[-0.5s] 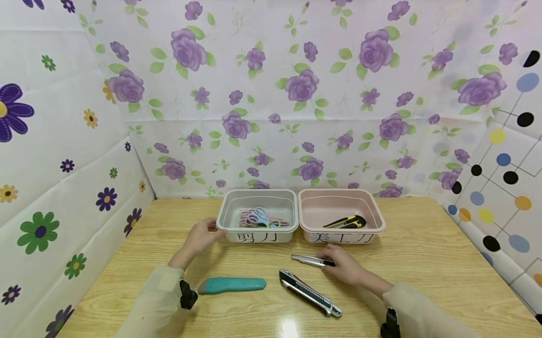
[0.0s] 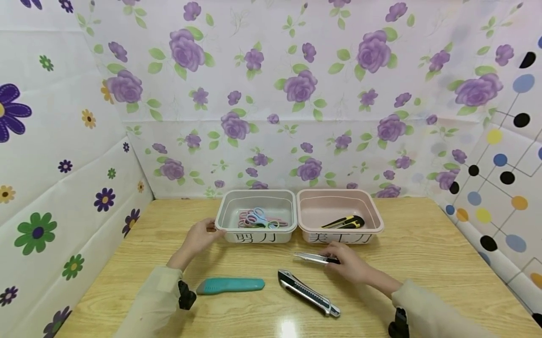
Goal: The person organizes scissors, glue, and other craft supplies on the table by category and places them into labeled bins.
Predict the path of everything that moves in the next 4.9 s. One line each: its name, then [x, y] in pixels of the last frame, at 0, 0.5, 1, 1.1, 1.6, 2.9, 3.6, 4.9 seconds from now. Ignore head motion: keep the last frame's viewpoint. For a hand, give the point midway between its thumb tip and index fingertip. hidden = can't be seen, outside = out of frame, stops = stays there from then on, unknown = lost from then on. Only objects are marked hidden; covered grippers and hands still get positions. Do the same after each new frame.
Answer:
slim silver utility knife: [318, 258] [321, 252] [324, 242] [325, 240] [332, 227] [337, 212] [335, 211] [337, 217]
right hand: [317, 257] [320, 251] [324, 240] [324, 238] [330, 227] [336, 210] stops

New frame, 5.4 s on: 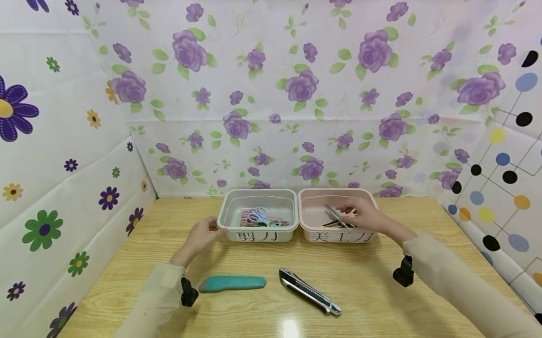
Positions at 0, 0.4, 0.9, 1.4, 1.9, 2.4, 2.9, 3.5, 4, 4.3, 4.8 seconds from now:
large black and silver utility knife: [309, 292] [309, 292] [309, 292] [309, 292] [309, 291] [307, 287] [308, 288] [314, 273] [321, 255] [324, 246] [329, 231]
right hand: [332, 213] [326, 226] [311, 251] [295, 273] [291, 281] [292, 283] [293, 285] [300, 271] [306, 254] [310, 245] [314, 230]

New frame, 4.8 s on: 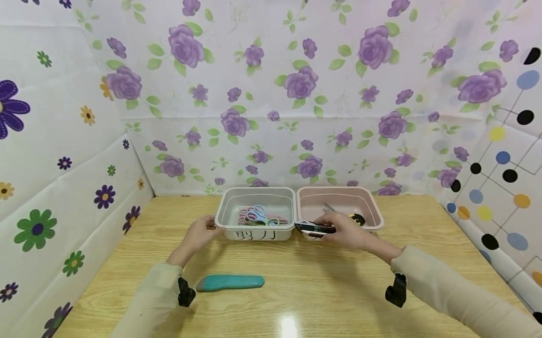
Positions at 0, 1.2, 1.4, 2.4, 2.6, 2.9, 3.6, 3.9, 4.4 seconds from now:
large black and silver utility knife: [328, 230] [340, 210] [342, 209] [340, 211] [340, 212] [337, 219] stops
right hand: [313, 230] [329, 210] [330, 209] [328, 211] [328, 212] [331, 208] [327, 206] [318, 210] [287, 235]

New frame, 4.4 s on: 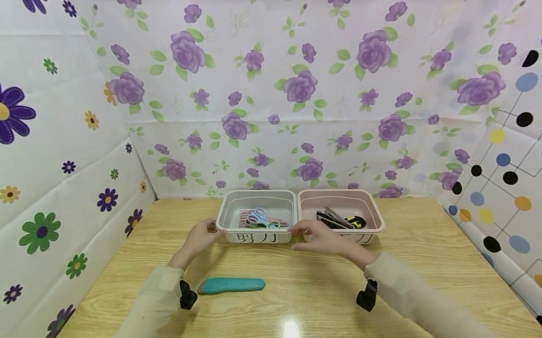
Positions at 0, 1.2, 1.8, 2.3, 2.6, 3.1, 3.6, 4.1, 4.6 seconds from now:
teal utility knife: [231, 284] [231, 284] [230, 285] [231, 285] [241, 283] [270, 274] [299, 256] [319, 238] [329, 223]
right hand: [287, 238] [235, 276] [233, 282] [235, 282] [245, 279] [274, 270] [301, 253] [319, 236] [331, 222]

